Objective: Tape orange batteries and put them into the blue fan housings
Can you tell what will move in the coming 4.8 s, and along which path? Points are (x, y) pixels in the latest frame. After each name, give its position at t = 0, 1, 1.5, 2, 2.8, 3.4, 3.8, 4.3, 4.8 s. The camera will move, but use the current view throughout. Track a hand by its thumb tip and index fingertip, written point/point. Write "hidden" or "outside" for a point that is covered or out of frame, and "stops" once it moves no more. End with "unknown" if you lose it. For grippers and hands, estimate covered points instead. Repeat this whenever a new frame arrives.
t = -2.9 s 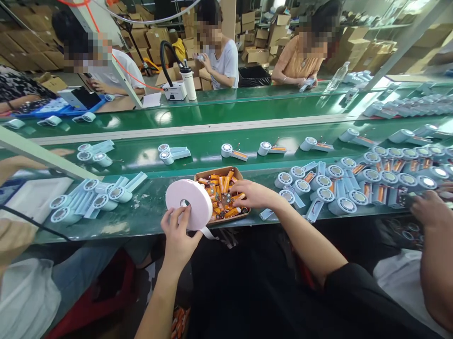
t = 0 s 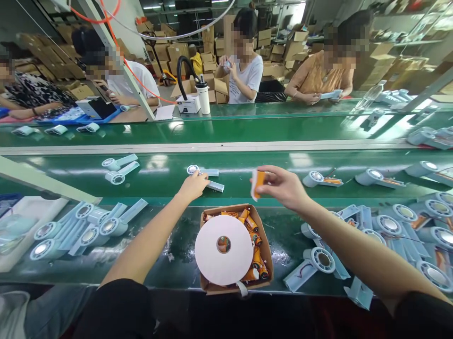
white tape roll: (224, 249) (224, 249) (224, 249) (220, 242) (185, 255) (209, 250) (205, 257) (212, 247) (264, 260)
orange battery: (258, 184) (220, 180) (253, 185) stops
orange battery: hidden hidden hidden hidden (249, 231) (254, 229) (250, 254) (307, 186) (314, 202)
light blue fan housing: (208, 184) (212, 183) (220, 188) (261, 185) stops
left hand: (200, 189)/(209, 187) (221, 182)/(217, 178) (225, 178)/(223, 174) (222, 275)/(223, 243) (201, 280)/(186, 251) (201, 278)/(210, 252) (190, 281)/(215, 257) (223, 271)/(226, 249) (248, 278)/(266, 267)
right hand: (256, 191)/(254, 173) (223, 191)/(220, 185) (231, 186)/(229, 182) (270, 272)/(262, 258) (243, 240)/(242, 234) (257, 231)/(245, 211) (243, 254)/(233, 234) (298, 191)/(300, 182) (324, 196)/(327, 185)

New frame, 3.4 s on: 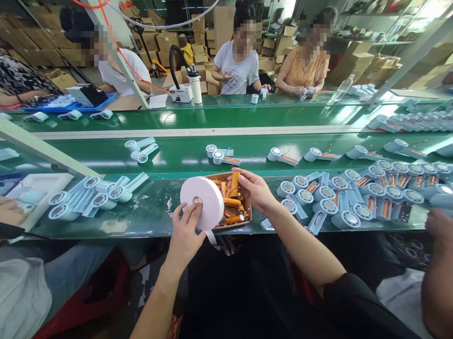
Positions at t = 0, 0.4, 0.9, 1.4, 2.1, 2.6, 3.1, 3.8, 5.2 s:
white tape roll: (202, 202) (199, 202) (204, 194) (243, 203) (212, 197) (212, 197) (212, 197) (212, 197) (191, 209)
orange battery: (235, 180) (232, 197) (275, 148) (284, 154) (327, 162) (247, 142) hidden hidden (241, 160)
light blue fan housing: (218, 151) (218, 151) (218, 151) (218, 151) (235, 148) (209, 155) (211, 155) (215, 154) (234, 158)
left hand: (196, 224)/(203, 204) (187, 222)/(206, 203) (213, 214)/(215, 196) (231, 219)/(245, 209) (225, 155)/(233, 148) (207, 162)/(207, 159) unknown
right hand: (236, 178)/(229, 171) (226, 195)/(220, 187) (266, 150)/(269, 146) (281, 149)/(286, 145) (317, 178)/(319, 170) (242, 149)/(243, 143) (216, 160)/(213, 157) (214, 165)/(219, 163) (219, 192)/(224, 191)

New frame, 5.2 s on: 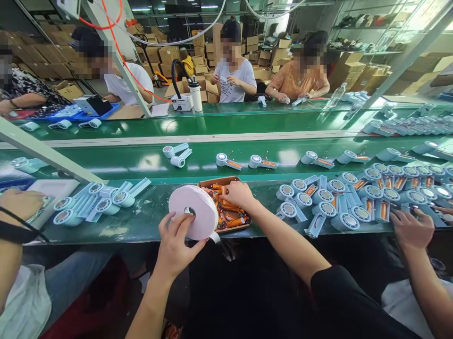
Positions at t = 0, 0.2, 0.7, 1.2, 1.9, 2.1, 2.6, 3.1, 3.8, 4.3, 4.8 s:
white tape roll: (193, 212) (191, 214) (198, 218) (204, 218) (209, 220) (209, 223) (210, 221) (213, 220) (209, 221) (215, 225) (218, 218)
orange battery: (225, 191) (226, 193) (253, 211) (248, 204) (241, 210) (257, 197) (246, 211) (245, 209) (251, 209) (255, 206) (312, 160)
left hand: (200, 231)/(193, 218) (197, 234)/(194, 221) (199, 241)/(204, 225) (204, 243)/(210, 225) (207, 244)/(216, 230) (207, 248)/(217, 232) (212, 247)/(219, 234) (210, 245)/(224, 232) (211, 246)/(216, 231) (224, 245)/(221, 231) (225, 241)/(223, 224)
right hand: (220, 196)/(225, 195) (228, 196)/(226, 192) (247, 191)/(245, 196) (248, 217)/(243, 202) (236, 215)/(235, 201) (249, 203)/(248, 189) (241, 215)/(240, 200) (238, 220)/(236, 202) (247, 208)/(245, 201) (255, 206)/(254, 193) (302, 166)/(312, 160)

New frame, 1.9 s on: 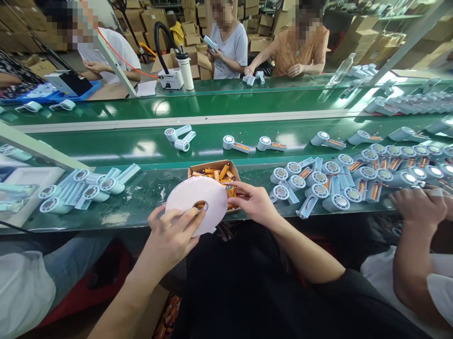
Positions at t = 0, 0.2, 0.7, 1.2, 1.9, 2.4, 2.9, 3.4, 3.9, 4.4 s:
white tape roll: (197, 205) (198, 208) (198, 207) (202, 205) (198, 206) (203, 210) (208, 203) (209, 184) stops
orange battery: (231, 195) (247, 181) (236, 196) (235, 194) (242, 193) (245, 190) (307, 141) (282, 156) (275, 152) (255, 137)
light blue fan housing: (185, 142) (185, 142) (185, 142) (185, 142) (185, 142) (185, 142) (185, 142) (214, 129) (217, 133) (225, 139)
left hand: (196, 228)/(205, 214) (197, 232)/(206, 216) (202, 231)/(208, 219) (200, 229)/(214, 216) (201, 230)/(206, 216) (214, 228)/(210, 216) (216, 225)/(214, 209) (220, 147)/(210, 142) (213, 138)/(209, 142) (218, 149)/(218, 151)
right hand: (226, 200)/(225, 185) (239, 187)/(239, 173) (230, 200)/(230, 184) (227, 204)/(227, 187) (237, 192)/(236, 186) (245, 190)/(245, 177) (295, 147)/(307, 141) (281, 156)/(286, 147) (275, 149)/(277, 145) (253, 138)/(257, 129)

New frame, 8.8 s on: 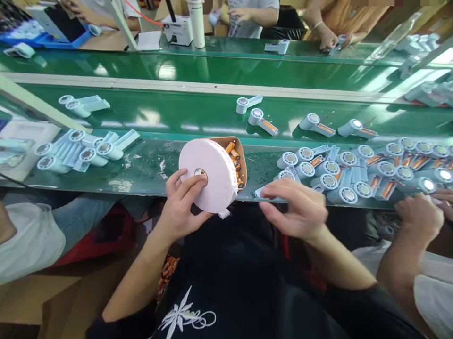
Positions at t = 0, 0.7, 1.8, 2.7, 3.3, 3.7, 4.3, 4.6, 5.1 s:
white tape roll: (207, 175) (205, 183) (180, 179) (159, 173) (181, 174) (186, 171) (180, 173) (181, 172) (195, 180)
orange battery: hidden hidden hidden hidden hidden hidden (223, 154) (214, 164) (230, 162)
left hand: (210, 205)/(208, 183) (208, 207)/(209, 187) (191, 204)/(178, 183) (180, 193)/(160, 172) (190, 194)/(179, 174) (188, 194)/(188, 176) (181, 194)/(183, 174) (177, 194)/(187, 174) (217, 193)/(196, 178)

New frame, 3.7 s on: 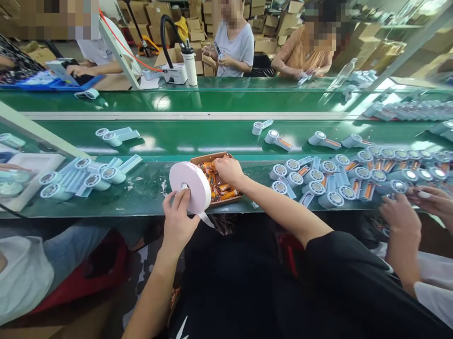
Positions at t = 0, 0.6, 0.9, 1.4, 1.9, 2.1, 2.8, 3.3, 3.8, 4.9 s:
white tape roll: (190, 187) (184, 189) (186, 188) (198, 195) (202, 188) (207, 188) (207, 188) (207, 188) (207, 188) hidden
orange battery: hidden (224, 169) (217, 177) (230, 176) (335, 170) (348, 211) (295, 160) (238, 141) hidden (257, 142)
light blue fan housing: (262, 126) (262, 126) (262, 126) (262, 126) (262, 126) (262, 126) (231, 148) (233, 146) (235, 143) (250, 137)
left hand: (193, 208)/(193, 190) (186, 209)/(188, 190) (183, 209)/(193, 189) (220, 206)/(200, 193) (227, 161)/(221, 165) (267, 135)/(264, 130) (243, 144)/(241, 140) (242, 139)/(240, 137) (242, 133)/(238, 129) unknown
right hand: (218, 167)/(216, 169) (220, 169)/(218, 171) (214, 184)/(224, 187) (226, 175)/(229, 171) (344, 164)/(339, 159) (345, 206)/(343, 199) (288, 163)/(288, 157) (236, 144)/(235, 140) (235, 151)/(239, 150) (224, 201)/(224, 199)

